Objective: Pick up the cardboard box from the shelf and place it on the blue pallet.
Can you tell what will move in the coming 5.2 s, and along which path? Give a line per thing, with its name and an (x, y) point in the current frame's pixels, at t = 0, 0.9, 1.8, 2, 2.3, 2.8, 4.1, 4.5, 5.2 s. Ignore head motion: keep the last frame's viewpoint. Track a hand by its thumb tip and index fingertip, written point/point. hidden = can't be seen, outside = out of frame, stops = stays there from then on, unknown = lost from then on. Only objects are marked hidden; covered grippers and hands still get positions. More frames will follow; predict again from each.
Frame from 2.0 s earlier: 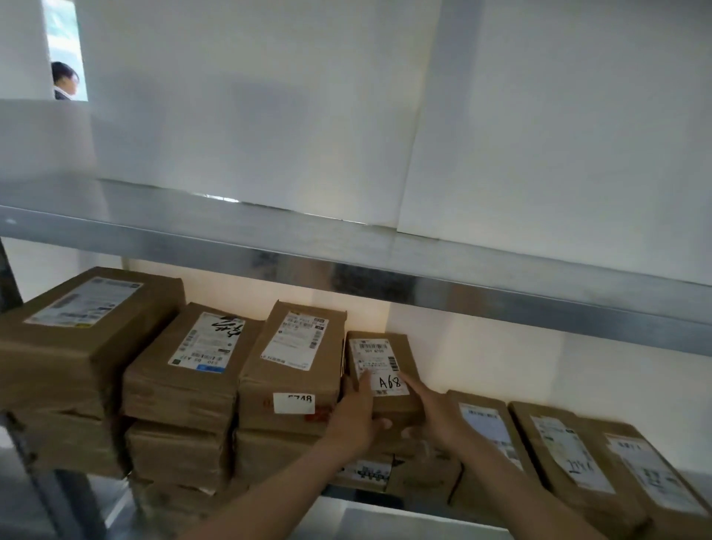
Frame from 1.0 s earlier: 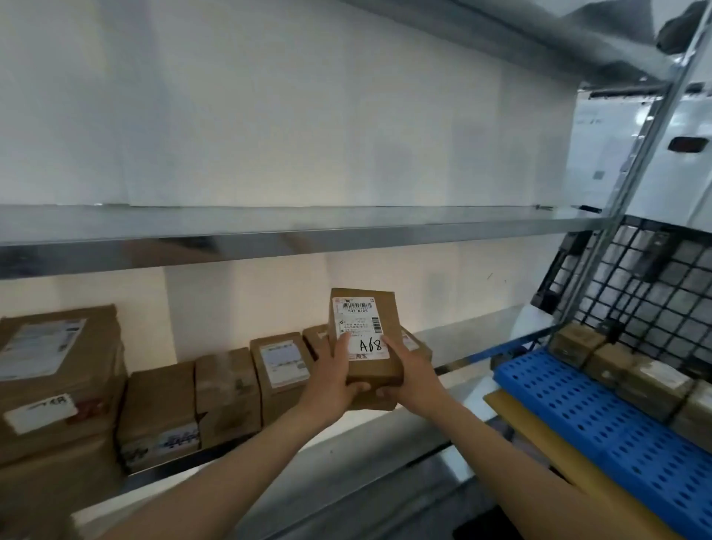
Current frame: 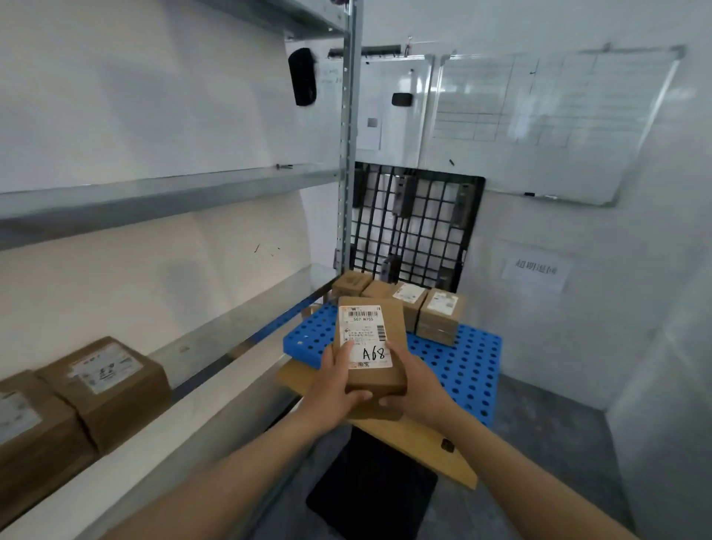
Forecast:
cardboard box marked A68: (370, 351) (478, 325) (497, 311) (484, 320) (482, 324) stops
left hand: (372, 388)/(349, 331) (473, 339)/(467, 301) (489, 321)/(487, 294) (474, 330)/(473, 306) (466, 329)/(470, 310) (462, 319)/(457, 299) (207, 427)/(180, 405) outside unknown
right hand: (377, 398)/(386, 336) (476, 352)/(493, 314) (498, 326)/(508, 302) (486, 335)/(494, 311) (483, 343)/(492, 320) (482, 319)/(493, 300) (272, 388)/(259, 366) (44, 530)/(25, 487) outside

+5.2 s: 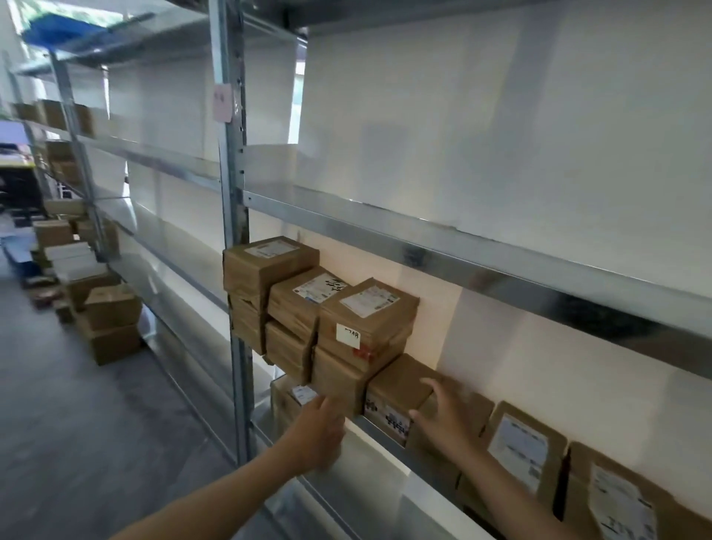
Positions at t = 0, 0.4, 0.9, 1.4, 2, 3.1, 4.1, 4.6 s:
cardboard box with small numbered side sticker: (367, 321) (367, 321) (380, 324) (400, 333) (548, 454) hidden hidden hidden
left hand: (343, 419)/(340, 393) (339, 355)/(330, 310) (342, 332)/(348, 291) (352, 332)/(367, 295) (470, 444)/(506, 392) unknown
right hand: (406, 409)/(416, 376) (360, 350)/(383, 316) (348, 340)/(378, 305) (361, 348)/(396, 314) (477, 463)/(555, 437) unknown

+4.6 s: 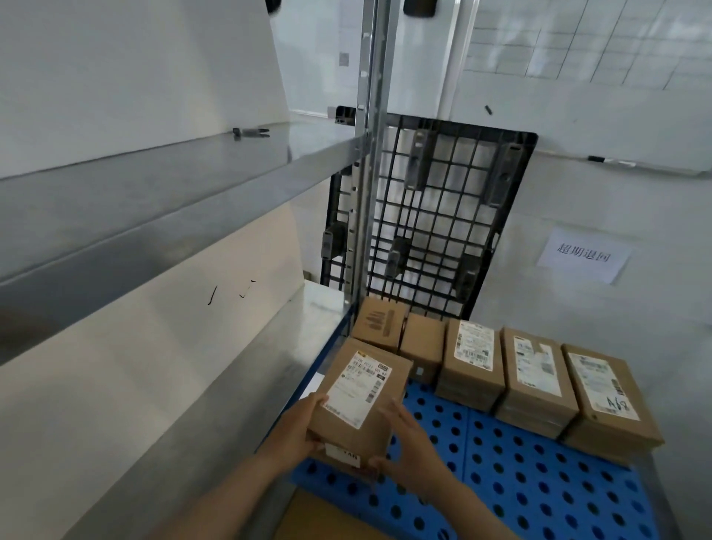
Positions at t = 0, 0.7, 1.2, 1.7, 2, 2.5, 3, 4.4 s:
left hand: (326, 443)/(326, 393) (318, 430)/(325, 396) (299, 477)/(308, 420) outside/(214, 525) outside unknown
right hand: (366, 457)/(376, 399) (364, 452)/(370, 397) (356, 491)/(366, 420) outside/(338, 495) outside unknown

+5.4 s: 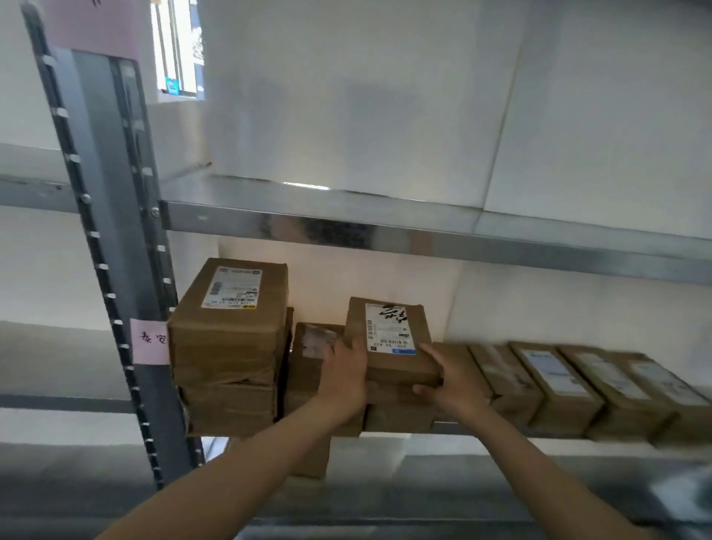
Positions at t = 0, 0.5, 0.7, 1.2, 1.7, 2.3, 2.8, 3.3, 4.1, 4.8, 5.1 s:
cardboard box with scribbled blue-striped label: (389, 347) (570, 406) (694, 447) outside outside outside outside outside stops
left hand: (373, 379)/(362, 333) (559, 441)/(550, 381) (686, 484)/(673, 418) outside outside outside outside outside outside outside outside
right hand: (410, 388)/(417, 342) (593, 454)/(611, 408) outside outside outside outside outside outside outside outside outside

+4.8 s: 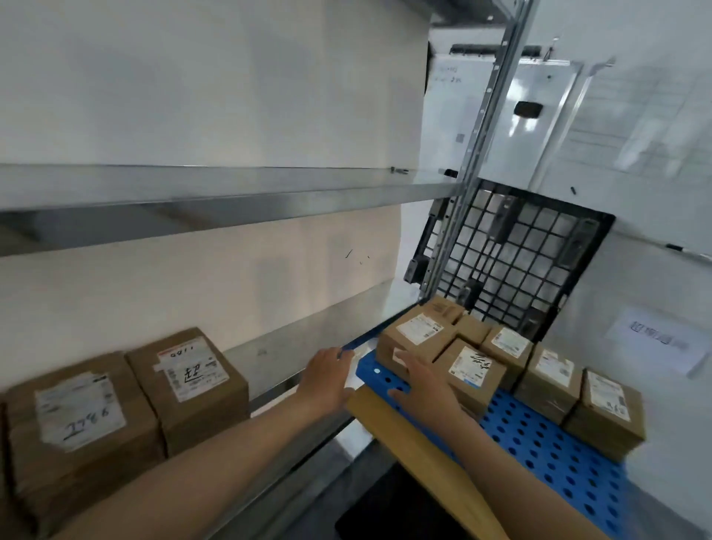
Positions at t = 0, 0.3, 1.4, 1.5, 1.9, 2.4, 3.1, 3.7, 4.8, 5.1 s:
left hand: (354, 383)/(352, 348) (286, 447)/(275, 402) unknown
right hand: (389, 383)/(394, 346) (335, 434)/(334, 385) unknown

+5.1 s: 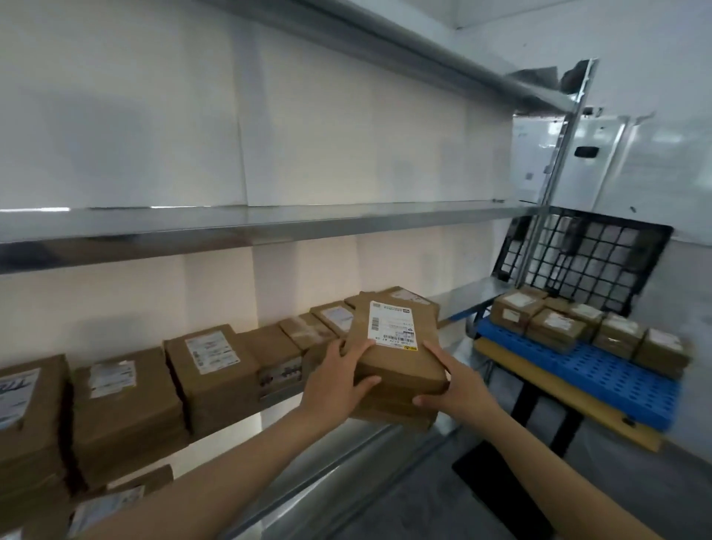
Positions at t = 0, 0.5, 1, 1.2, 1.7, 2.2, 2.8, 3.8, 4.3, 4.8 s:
large cardboard box with yellow-marked label: (393, 356) (552, 388) (572, 351) (566, 341) (578, 335) (612, 323) (624, 330) (609, 332) (610, 327) (615, 322)
left hand: (383, 371)/(375, 333) (536, 402)/(529, 366) (556, 363)/(553, 331) (551, 353)/(551, 327) (567, 341)/(566, 322) (601, 332)/(599, 317) (611, 341)/(611, 328) (591, 345)/(595, 333) (591, 333)/(593, 322) (565, 320)/(559, 305)
right hand: (410, 398)/(426, 335) (566, 437)/(581, 378) (583, 392)/(604, 350) (575, 377)/(597, 343) (586, 363)/(607, 337) (615, 336)/(633, 326) (627, 339)/(643, 339) (609, 348)/(624, 343) (611, 342)/(621, 337) (600, 325)/(603, 315)

